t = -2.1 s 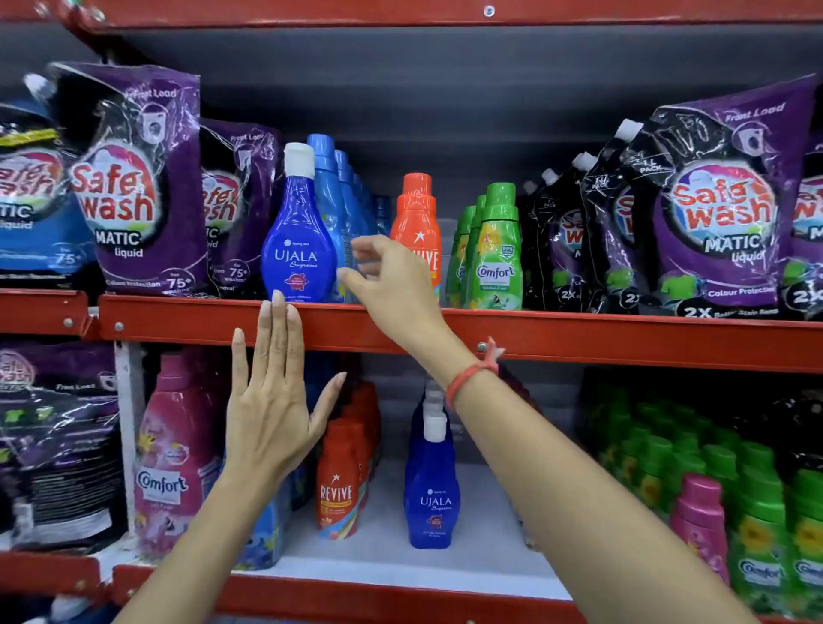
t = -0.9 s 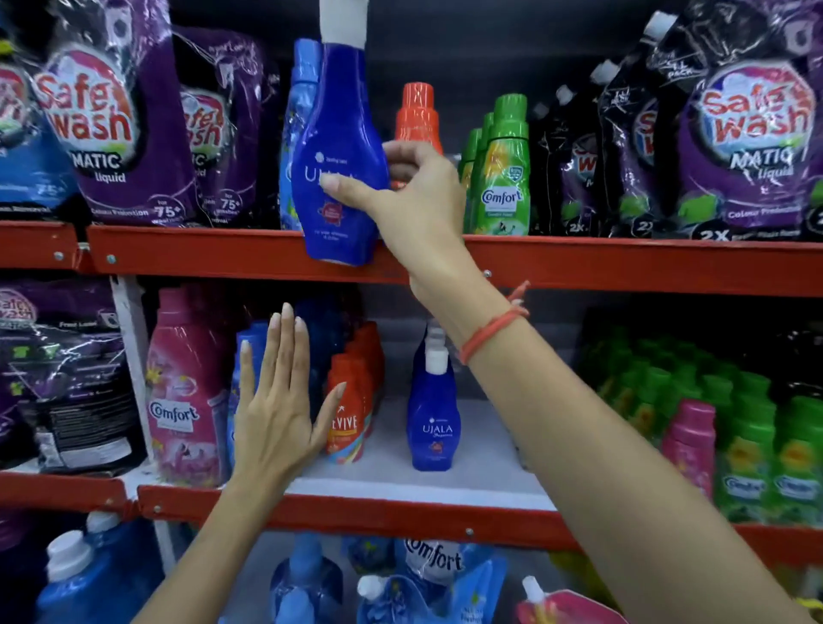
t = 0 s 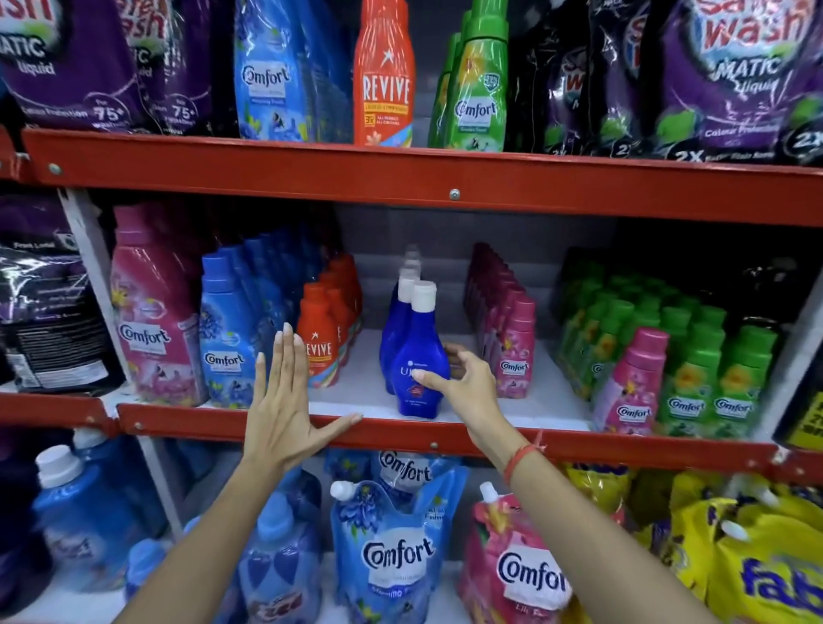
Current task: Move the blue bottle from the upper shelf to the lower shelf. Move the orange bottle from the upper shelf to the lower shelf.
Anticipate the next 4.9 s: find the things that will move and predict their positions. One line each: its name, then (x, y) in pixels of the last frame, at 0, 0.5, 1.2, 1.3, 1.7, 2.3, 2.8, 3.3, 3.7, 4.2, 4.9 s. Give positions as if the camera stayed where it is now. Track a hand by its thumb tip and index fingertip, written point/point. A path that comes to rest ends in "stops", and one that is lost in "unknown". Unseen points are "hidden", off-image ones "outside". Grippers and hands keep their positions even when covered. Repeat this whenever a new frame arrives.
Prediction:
orange Revive bottle: (383, 71) (383, 71) (383, 71) (383, 71) (382, 63) (377, 27) (325, 191) (330, 351) (331, 362) stops
left hand: (357, 411)/(298, 340) (349, 420)/(284, 343) stops
right hand: (414, 374)/(434, 348) (416, 377)/(437, 349) (396, 161)/(418, 132) (387, 131)/(423, 95) (342, 101)/(401, 99) (334, 51)/(395, 69) (295, 228)/(333, 227) (311, 377)/(339, 346) (310, 383)/(346, 353) (341, 390)/(357, 361) (557, 375)/(608, 360)

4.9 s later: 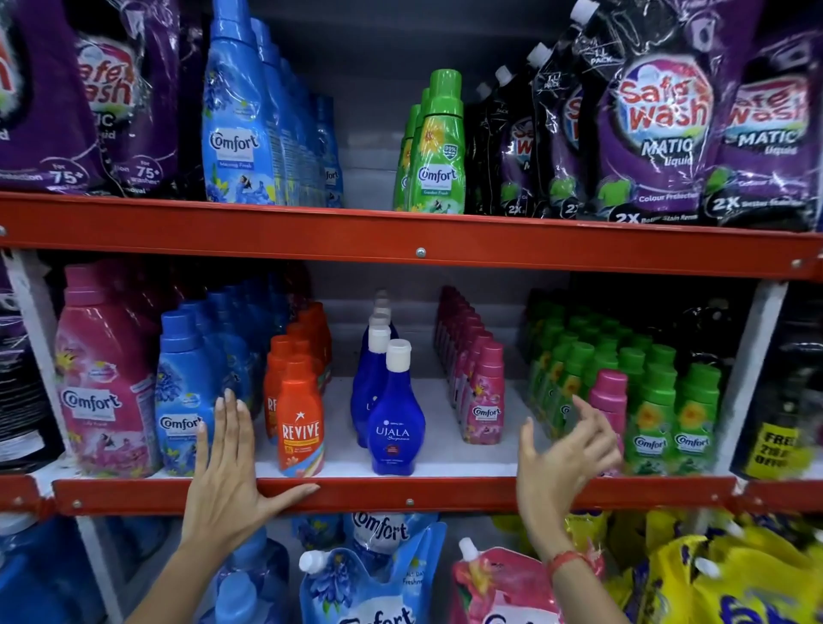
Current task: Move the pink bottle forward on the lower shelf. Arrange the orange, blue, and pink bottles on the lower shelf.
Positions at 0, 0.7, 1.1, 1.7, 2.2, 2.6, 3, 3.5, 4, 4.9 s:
orange Revive bottle: (300, 423) (300, 423) (300, 423) (300, 423) (300, 423) (298, 421) (282, 420) (273, 422) stops
small pink Comfort bottle: (607, 414) (583, 419) (501, 416) (492, 417) stops
left hand: (313, 484)/(246, 406) (313, 486)/(244, 407) (313, 484)/(243, 407) (309, 483)/(240, 407) (252, 441)/(244, 405) (223, 429)/(279, 434) (210, 425)/(269, 430) (203, 425)/(262, 429) (236, 420)/(266, 408) (316, 412)/(355, 419)
right hand: (528, 420)/(575, 404) (553, 434)/(605, 419) (473, 425)/(523, 415) (465, 422)/(520, 414) (319, 423)/(339, 407) (316, 405)/(293, 423) (300, 405)/(276, 443) (294, 406)/(271, 438) (409, 397)/(389, 395) (430, 403)/(408, 423)

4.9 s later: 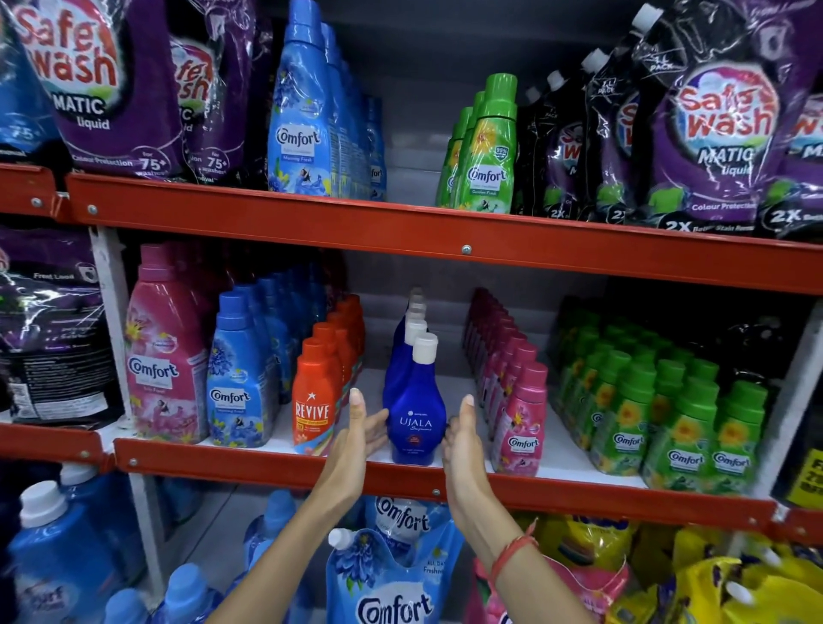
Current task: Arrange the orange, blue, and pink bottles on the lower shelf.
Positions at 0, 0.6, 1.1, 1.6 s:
left hand: (356, 395)/(388, 407) (348, 395)/(385, 402) (437, 400)/(462, 407) (482, 388)/(511, 435)
right hand: (462, 397)/(438, 416) (461, 400)/(429, 413) (571, 411)/(556, 401) (568, 413)/(525, 433)

